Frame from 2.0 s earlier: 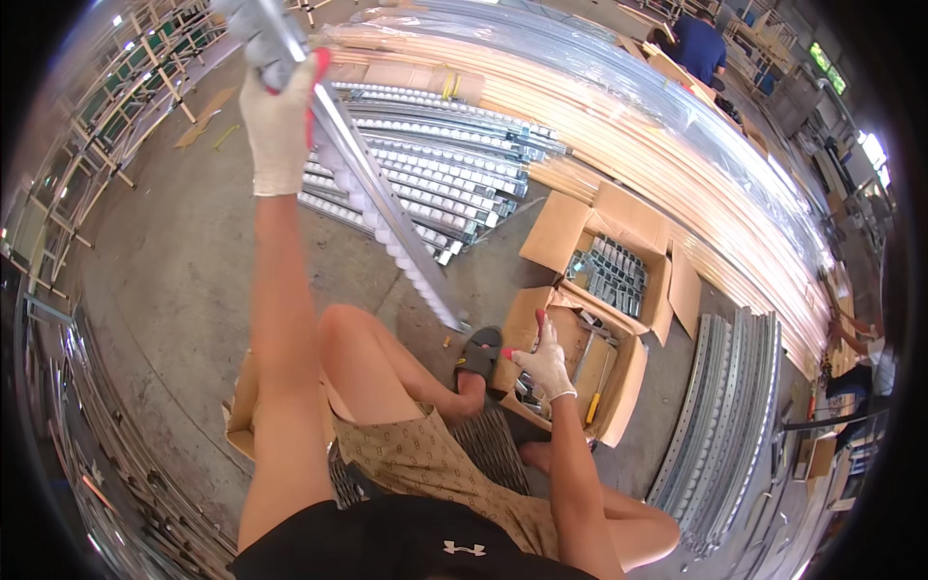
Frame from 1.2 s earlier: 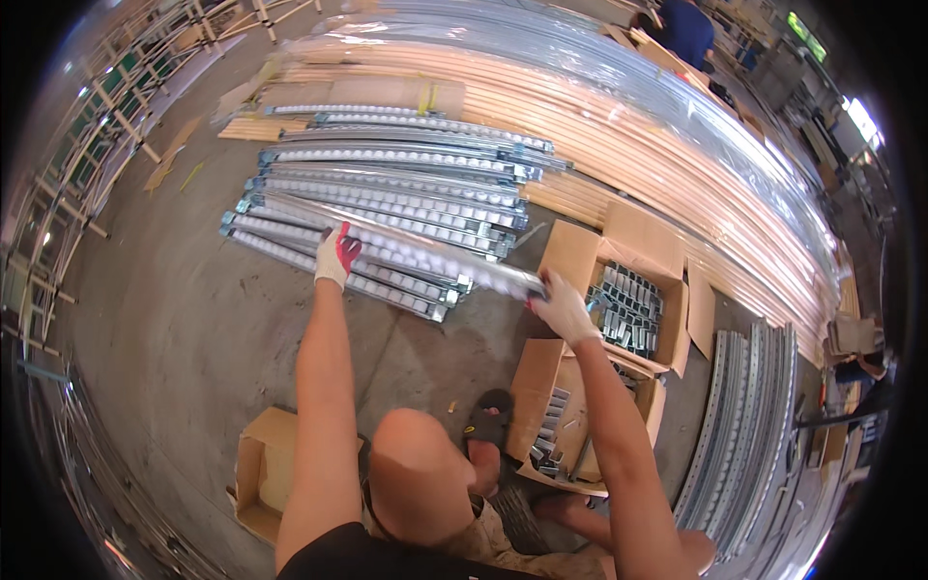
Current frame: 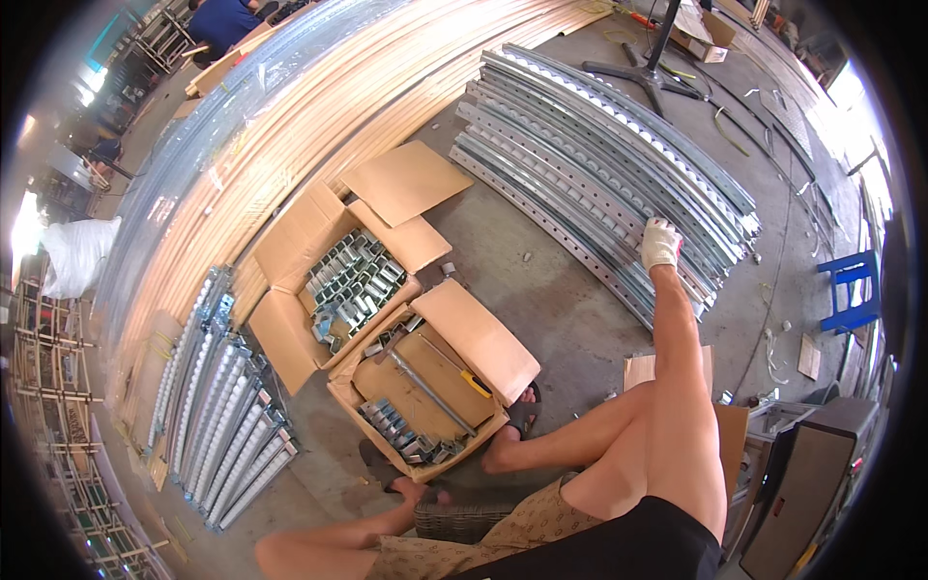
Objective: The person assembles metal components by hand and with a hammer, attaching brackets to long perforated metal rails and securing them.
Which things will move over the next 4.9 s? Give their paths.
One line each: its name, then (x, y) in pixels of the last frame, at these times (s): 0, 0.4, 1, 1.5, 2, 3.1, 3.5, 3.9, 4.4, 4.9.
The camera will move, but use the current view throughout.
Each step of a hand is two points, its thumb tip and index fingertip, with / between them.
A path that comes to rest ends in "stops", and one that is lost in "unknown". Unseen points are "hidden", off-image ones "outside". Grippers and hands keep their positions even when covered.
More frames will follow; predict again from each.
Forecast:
metal roller rail with white rollers: (597, 168) (593, 185) (364, 428) (371, 457) (344, 481) (358, 479) stops
hammer with metal handle: (422, 384) (422, 384) (422, 384) (422, 384) (422, 384) (422, 384) (422, 384) (422, 384) (429, 356) (475, 432)
small metal end bracket: hidden hidden hidden hidden (421, 397) (422, 420) (417, 423) (422, 422) (434, 409) (430, 409)
right hand: (648, 237)/(654, 226) (647, 249)/(661, 238) (462, 366)/(484, 354) (462, 380)/(462, 372) (425, 396)/(421, 385) (418, 411)/(424, 406) (409, 409)/(417, 400) (416, 408)/(422, 402) (442, 370)/(455, 358) (501, 446)/(495, 423)

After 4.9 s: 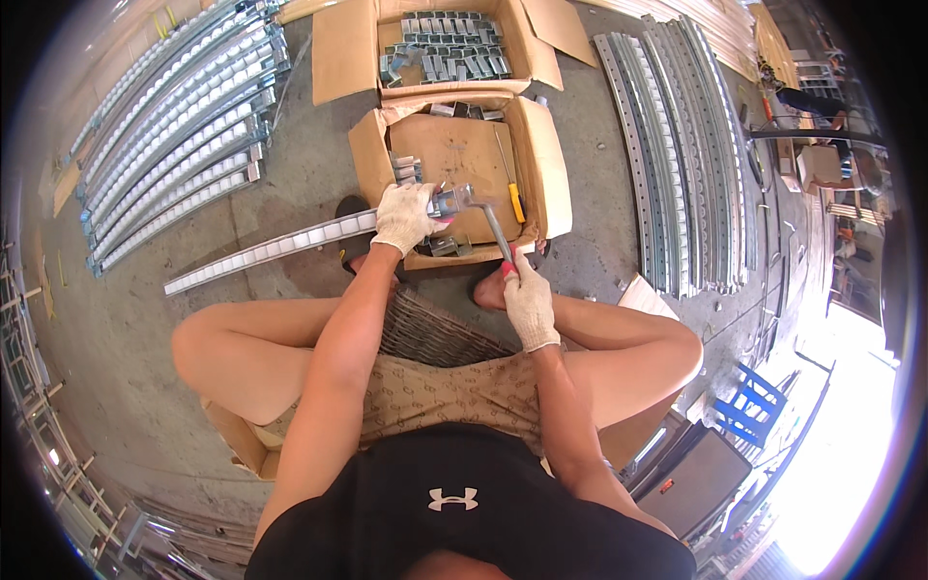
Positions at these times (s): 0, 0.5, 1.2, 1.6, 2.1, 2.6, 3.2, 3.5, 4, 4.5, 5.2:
metal roller rail with white rollers: (307, 239) (310, 236) (316, 236) (317, 235) (315, 236) (318, 235) (308, 218) (314, 216) (295, 218) (94, 243) (342, 232)
hammer with metal handle: (502, 244) (528, 231) (494, 239) (499, 233) (490, 241) (514, 234) (482, 226) (487, 229) (520, 225) (469, 212) (484, 233)
small metal end bracket: (452, 200) (456, 198) (454, 201) (452, 200) (448, 204) (448, 201) (439, 165) (451, 172) (437, 167) hidden (198, 278)
left hand: (449, 221)/(436, 188) (445, 222)/(428, 198) (444, 224)/(434, 189) (442, 223)/(434, 190) (436, 221)/(426, 192) (411, 228)/(412, 171) (351, 214)/(346, 186) (357, 219)/(355, 188) (345, 210)/(347, 183) unknown
right hand: (514, 273)/(516, 249) (529, 265)/(536, 238) (497, 254)/(496, 241) (506, 251)/(499, 239) (498, 257)/(491, 246) (516, 258)/(521, 238) (509, 251)/(515, 226) (513, 250)/(530, 229) (512, 242)/(527, 220) (460, 203)/(472, 182) (488, 171)/(488, 199)

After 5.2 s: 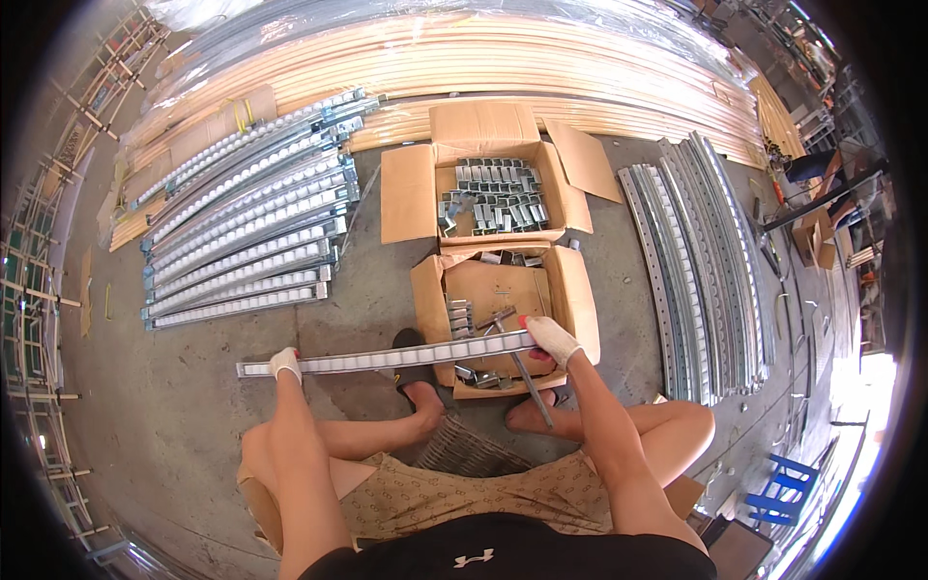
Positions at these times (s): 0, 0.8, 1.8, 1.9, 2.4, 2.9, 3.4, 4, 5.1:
metal roller rail with white rollers: (394, 358) (393, 361) (400, 372) (401, 372) (404, 379) (406, 378) (396, 378) (386, 375) (397, 362)
hammer with metal handle: (523, 368) (523, 368) (523, 368) (523, 368) (523, 368) (523, 368) (523, 368) (523, 368) (525, 349)
small metal end bracket: (251, 370) (262, 347) (299, 399) (300, 401) (307, 405) (297, 399) (263, 391) (254, 387) (266, 386)
small metal end bracket: hidden (468, 198) (526, 364) (533, 366) (527, 361) (526, 357) (528, 363) (533, 362) (535, 337)
left hand: (294, 350)/(288, 353) (489, 369)/(486, 334) (502, 368)/(503, 331) (501, 370)/(499, 332) (503, 381)/(501, 338) (507, 384)/(502, 341) (521, 386)/(523, 344) (520, 384)/(511, 349) (523, 360)/(517, 324)
right hand: (525, 314)/(525, 339) (473, 194)/(468, 186) (532, 380)/(524, 363) (540, 370)/(534, 363) (535, 354)/(530, 359) (516, 361)/(529, 350) (525, 358)/(535, 356) (531, 348)/(540, 351) (518, 351)/(521, 350)

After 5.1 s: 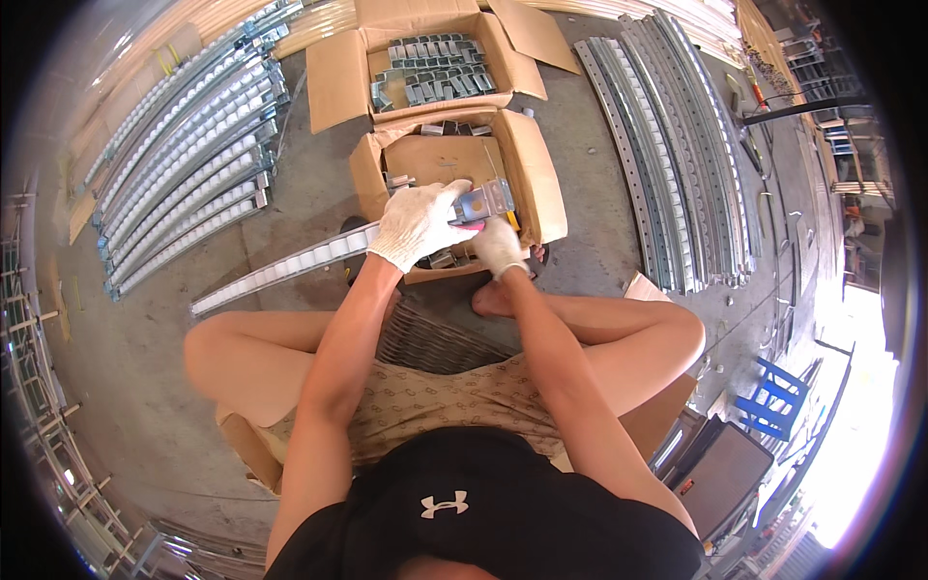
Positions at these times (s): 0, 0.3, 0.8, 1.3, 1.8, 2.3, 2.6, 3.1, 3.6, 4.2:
metal roller rail with white rollers: (334, 249) (328, 245) (333, 244) (327, 249) (320, 252) (322, 250) (320, 248) (319, 245) (314, 251) (313, 253)
hammer with metal handle: (484, 225) (587, 237) (619, 238) (489, 196) (487, 191) (493, 194) (581, 230) (518, 255) (535, 262) (506, 272)
small metal end bracket: (486, 202) (468, 192) (467, 194) (458, 196) (456, 202) (458, 202) (455, 191) (451, 192) (443, 203) (449, 206)
left hand: (474, 229)/(463, 190) (457, 219)/(446, 181) (456, 222)/(446, 182) (454, 226)/(438, 183) (457, 231)/(446, 181) (461, 225)/(446, 185) (453, 218)/(438, 179) (447, 218)/(435, 181) (440, 226)/(427, 196) (446, 230)/(433, 200)
right hand: (477, 227)/(481, 227) (595, 240)/(568, 249) (623, 244)/(599, 234) (465, 194)/(473, 198) (461, 200)/(475, 200) (479, 196)/(482, 203) (574, 258)/(574, 217) (530, 279)/(529, 244) (544, 281)/(544, 244) (520, 300)/(529, 255)

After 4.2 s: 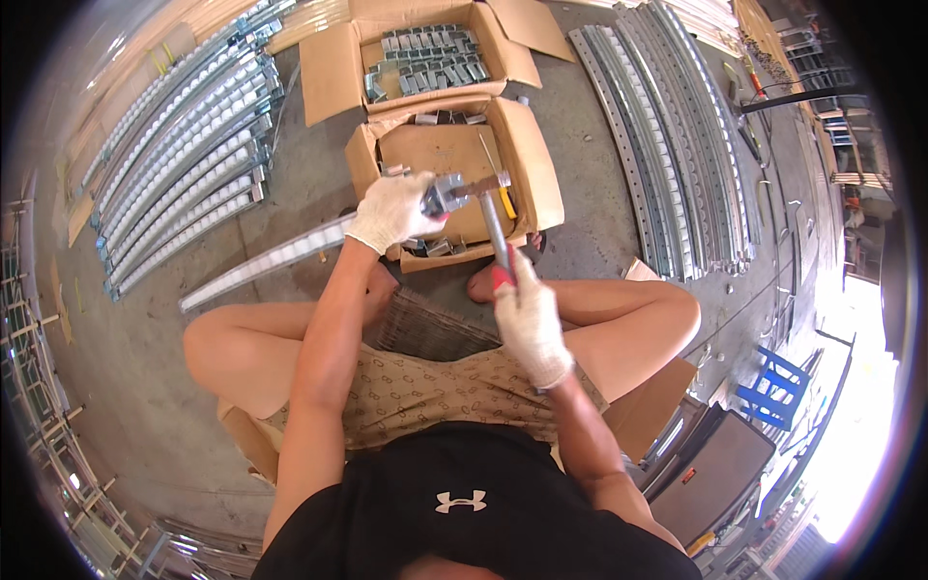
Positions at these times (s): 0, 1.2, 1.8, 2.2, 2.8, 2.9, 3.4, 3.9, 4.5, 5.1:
metal roller rail with white rollers: (310, 242) (306, 247) (311, 244) (304, 246) (284, 242) (277, 245) (265, 235) (270, 232) (284, 231) (283, 239)
hammer with metal handle: (503, 258) (511, 266) (501, 263) (523, 259) (457, 285) (451, 281) (443, 280) (467, 275) (483, 254) (481, 263)
small metal end bracket: (445, 194) (436, 206) (437, 205) (429, 204) (407, 184) (397, 182) (384, 150) (396, 147) (408, 159) (408, 173)
left hand: (443, 218)/(430, 188) (426, 230)/(414, 205) (431, 230)/(415, 207) (421, 232)/(408, 200) (383, 237)/(372, 173) (352, 232)/(343, 189) (333, 208)/(324, 176) (340, 201)/(329, 167) (344, 212)/(335, 179) (350, 219)/(341, 186)
right hand: (517, 285)/(525, 241) (517, 276)/(520, 245) (504, 280)/(502, 251) (524, 270)/(517, 251) (458, 261)/(451, 276) (453, 260)/(446, 275) (451, 256)/(442, 276) (461, 248)/(445, 270) (492, 253)/(483, 258) (483, 268)/(478, 273)

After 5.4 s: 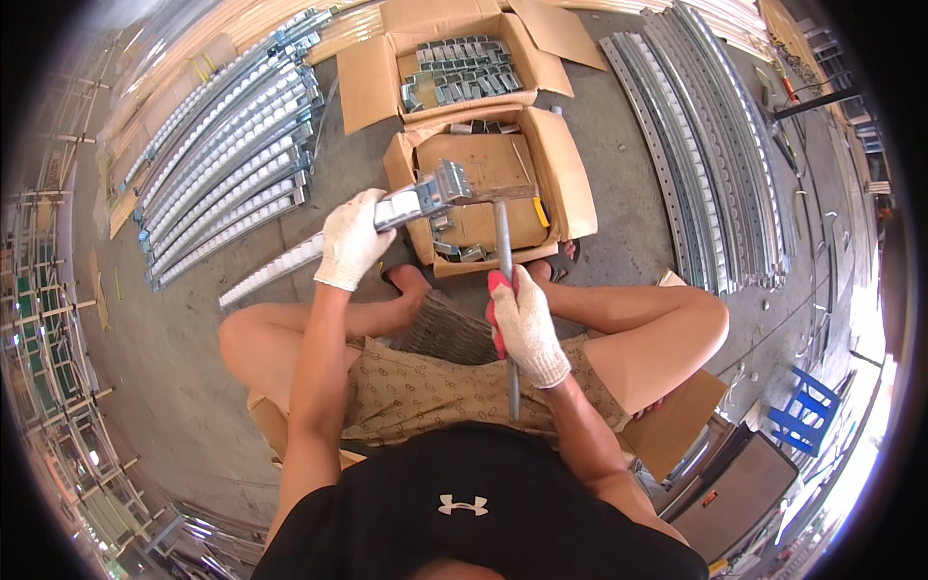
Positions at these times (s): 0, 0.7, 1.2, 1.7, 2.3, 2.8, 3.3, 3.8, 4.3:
metal roller rail with white rollers: (320, 244) (325, 244) (328, 243) (331, 244) (315, 253) (324, 262) (309, 244) (246, 197) (142, 180)
hammer with metal handle: (506, 275) (516, 262) (517, 266) (494, 272) (505, 251) (476, 221) stops
small metal end bracket: (228, 299) (228, 300) (228, 299) (221, 302) (205, 315) (208, 313) (183, 278) (105, 188) (260, 244)
small metal end bracket: (442, 187) (437, 194) (443, 193) (443, 198) (438, 200) (466, 212) (482, 222) (443, 245) (411, 203)
left hand: (382, 228)/(375, 197) (388, 227)/(382, 196) (388, 230)/(382, 197) (391, 231)/(388, 200) (398, 232)/(392, 209) (364, 253)/(362, 234) (355, 235)/(360, 233) (302, 206)/(307, 204) (147, 139)/(134, 128)
right hand: (527, 267)/(520, 279) (516, 266)/(507, 278) (524, 260)/(515, 271) (500, 262)/(495, 274) (498, 243)/(498, 255) (476, 220)/(479, 185) (482, 240)/(483, 206) (460, 252)/(451, 219) (390, 220)/(375, 183)

